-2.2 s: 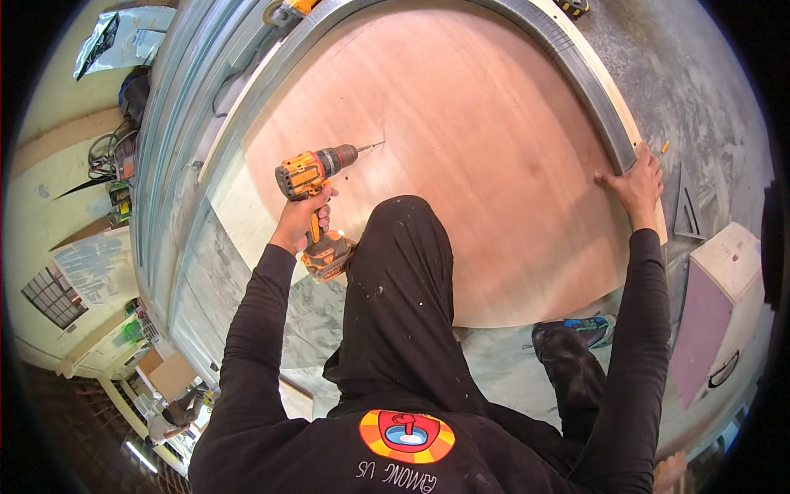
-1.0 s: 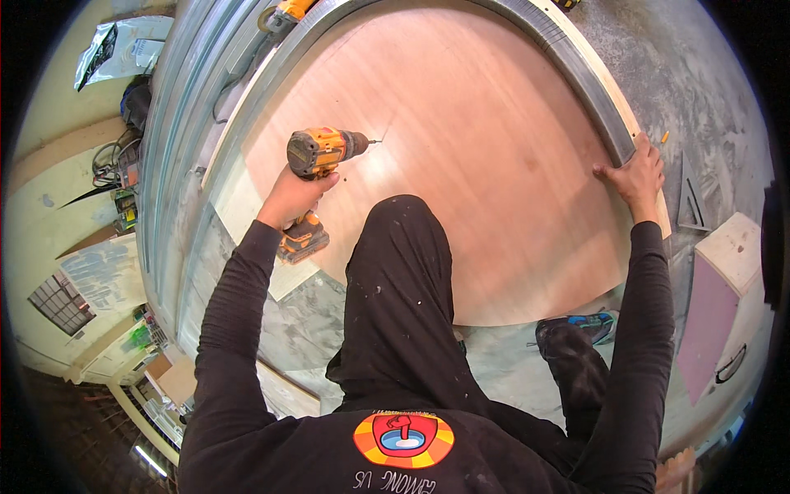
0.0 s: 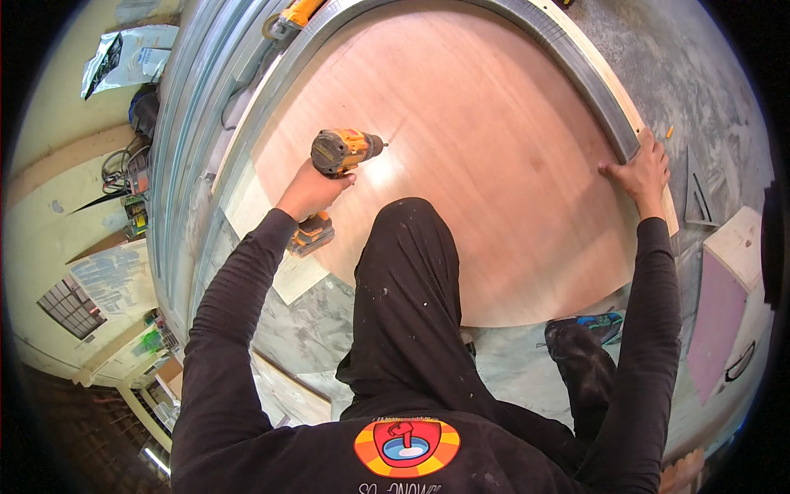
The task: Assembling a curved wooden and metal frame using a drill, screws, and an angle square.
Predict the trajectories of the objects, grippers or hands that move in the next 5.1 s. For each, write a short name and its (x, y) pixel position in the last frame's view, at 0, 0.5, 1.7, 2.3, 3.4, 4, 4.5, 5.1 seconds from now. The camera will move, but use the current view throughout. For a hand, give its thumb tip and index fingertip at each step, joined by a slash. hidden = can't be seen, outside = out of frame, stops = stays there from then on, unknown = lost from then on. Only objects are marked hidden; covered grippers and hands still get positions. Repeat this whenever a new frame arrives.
orange cordless drill: (333, 163) (341, 178) (314, 217) stops
curved metal channel: (358, 4) (358, 4) (358, 4) (358, 4) outside outside outside outside
left hand: (353, 178)/(349, 167) (357, 187)/(343, 176) (356, 168)/(328, 146) (553, 171)/(524, 125) unknown
right hand: (608, 166)/(649, 130) (608, 167)/(647, 130) (621, 192)/(661, 165) (642, 241)/(667, 207) (632, 224)/(652, 221) (635, 242)/(656, 234) (635, 248)/(656, 244) (639, 263)/(661, 252)

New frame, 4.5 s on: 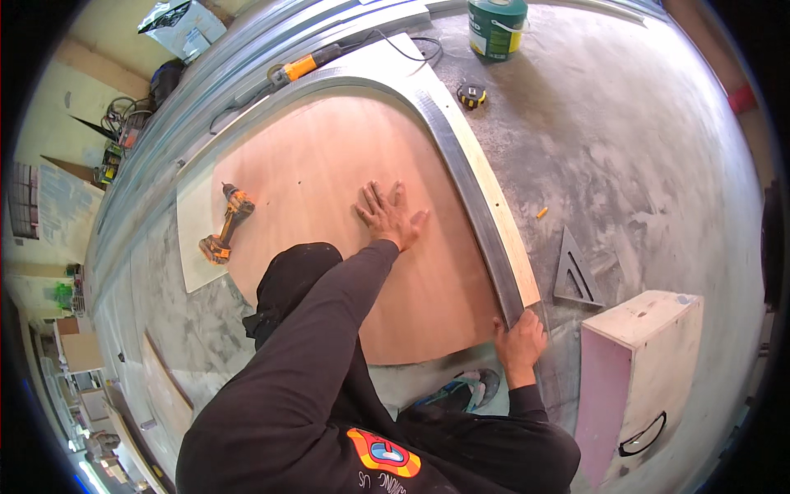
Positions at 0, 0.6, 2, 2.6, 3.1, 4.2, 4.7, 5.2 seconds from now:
curved metal channel: (360, 75) (361, 71) (329, 82) (330, 106) (330, 110) (350, 99) (344, 105) (334, 111)
left hand: (423, 212)/(397, 184) (422, 209)/(395, 180) (269, 136)/(254, 120) (273, 128)/(255, 120) (270, 129)/(254, 121) (305, 109)/(290, 97) (243, 154)/(231, 140) (247, 153)/(235, 140)
right hand: (498, 321)/(524, 318) (501, 333)/(529, 326) (462, 142)/(478, 124) (312, 91)/(328, 84) (310, 87)/(318, 89) (408, 110)/(437, 103) (364, 87)/(389, 73) (305, 96)/(320, 90)

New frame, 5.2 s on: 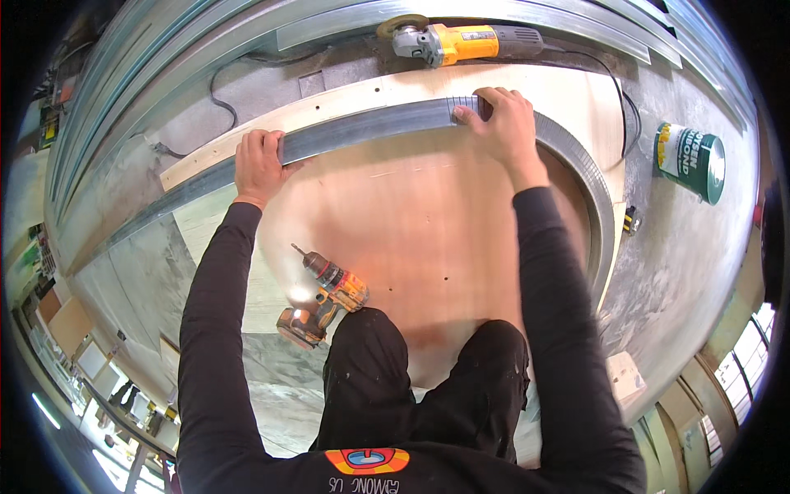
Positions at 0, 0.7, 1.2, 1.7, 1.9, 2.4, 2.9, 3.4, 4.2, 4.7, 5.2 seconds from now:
curved metal channel: (463, 111) (443, 111) (436, 116) (431, 114) (431, 115) (437, 111) (476, 109) (481, 110) (494, 110) stops
left hand: (304, 156)/(276, 131) (249, 185)/(225, 133) (260, 182)/(226, 132) (257, 180)/(224, 132) (257, 180)/(225, 134) (250, 175)/(223, 131) (247, 173)/(220, 131) (242, 174)/(216, 132) (237, 173)/(212, 132) (246, 173)/(219, 130) (240, 174)/(215, 133)
right hand: (456, 111)/(476, 99) (452, 93)/(477, 97) (451, 100)/(476, 107) (457, 93)/(480, 103) (455, 96)/(478, 105) (455, 86)/(475, 96) (611, 127)/(594, 136) (633, 163)/(601, 164) (599, 233)/(607, 232) (599, 236)/(610, 237) (581, 237)/(609, 233)

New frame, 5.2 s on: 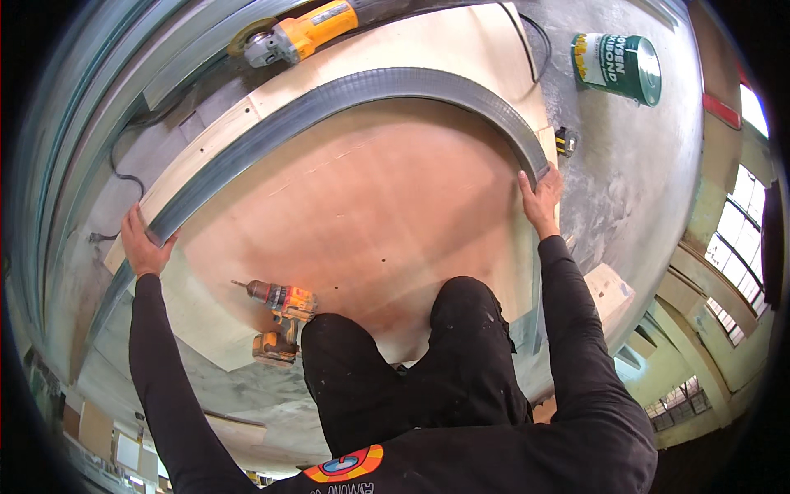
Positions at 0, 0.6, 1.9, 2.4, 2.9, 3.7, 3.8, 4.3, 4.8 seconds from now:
curved metal channel: (389, 82) (417, 78) (306, 109) (386, 80) (334, 94) (389, 73) (393, 72) (387, 65) (393, 58)
left hand: (171, 228)/(135, 202) (178, 223)/(141, 203) (272, 152)/(232, 139) (245, 167)/(210, 155) (238, 170)/(203, 160) (341, 92)/(314, 68) (340, 89)/(313, 62) (317, 104)/(303, 59) (312, 107)/(298, 57)
right hand: (520, 173)/(550, 161) (321, 103)/(327, 62) (316, 104)/(323, 78) (486, 68)/(489, 74) (339, 80)/(356, 77) (418, 62)/(432, 61) (431, 65)/(444, 63) (405, 83)/(441, 57) (505, 241)/(526, 228)

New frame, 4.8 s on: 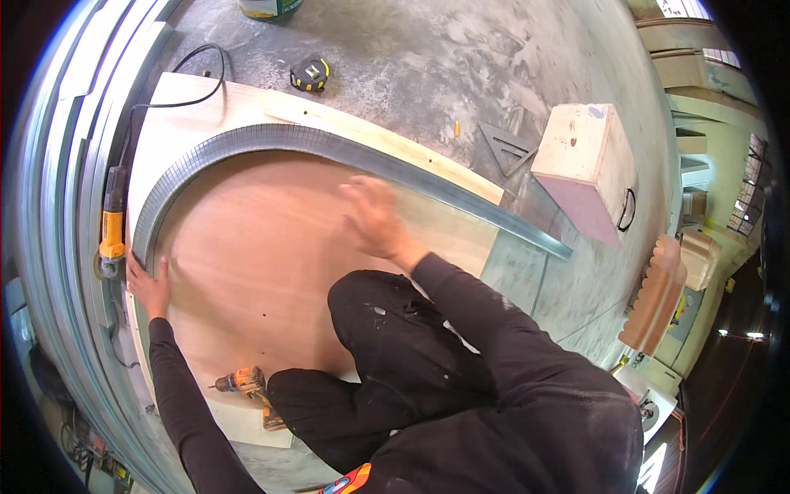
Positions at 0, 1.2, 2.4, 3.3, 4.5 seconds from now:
curved metal channel: (169, 183) (145, 244) (136, 288) (164, 329) (160, 319)
gray triangular angle square: (505, 149) (149, 377) (203, 388) (215, 426) (201, 412)
left hand: (159, 261)/(126, 250) (157, 241)/(132, 238) (223, 376)/(208, 393) (223, 445)/(224, 442) (212, 414)/(221, 429)
right hand: (347, 213)/(346, 184) (144, 330)/(141, 321) (145, 332)/(129, 315) (148, 326)/(132, 314) (146, 321)/(131, 309)

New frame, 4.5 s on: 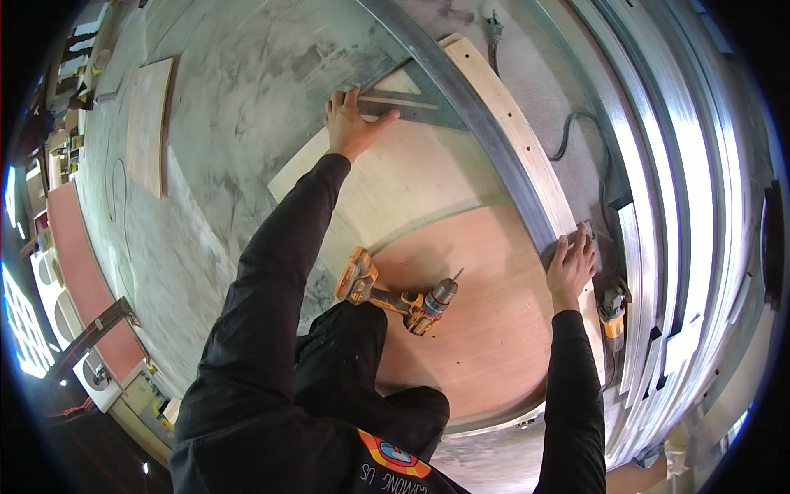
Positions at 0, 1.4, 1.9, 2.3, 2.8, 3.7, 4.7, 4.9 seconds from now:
curved metal channel: (544, 245) (534, 243) (542, 247) (547, 244) (553, 256) (571, 324) (574, 329) (579, 339)
left hand: (394, 116)/(357, 89) (371, 89)/(365, 83) (374, 91)/(363, 90) (369, 80)/(363, 91) (379, 104)/(366, 79) (541, 171)/(539, 151) (537, 169)/(543, 147) (534, 168)/(544, 145)

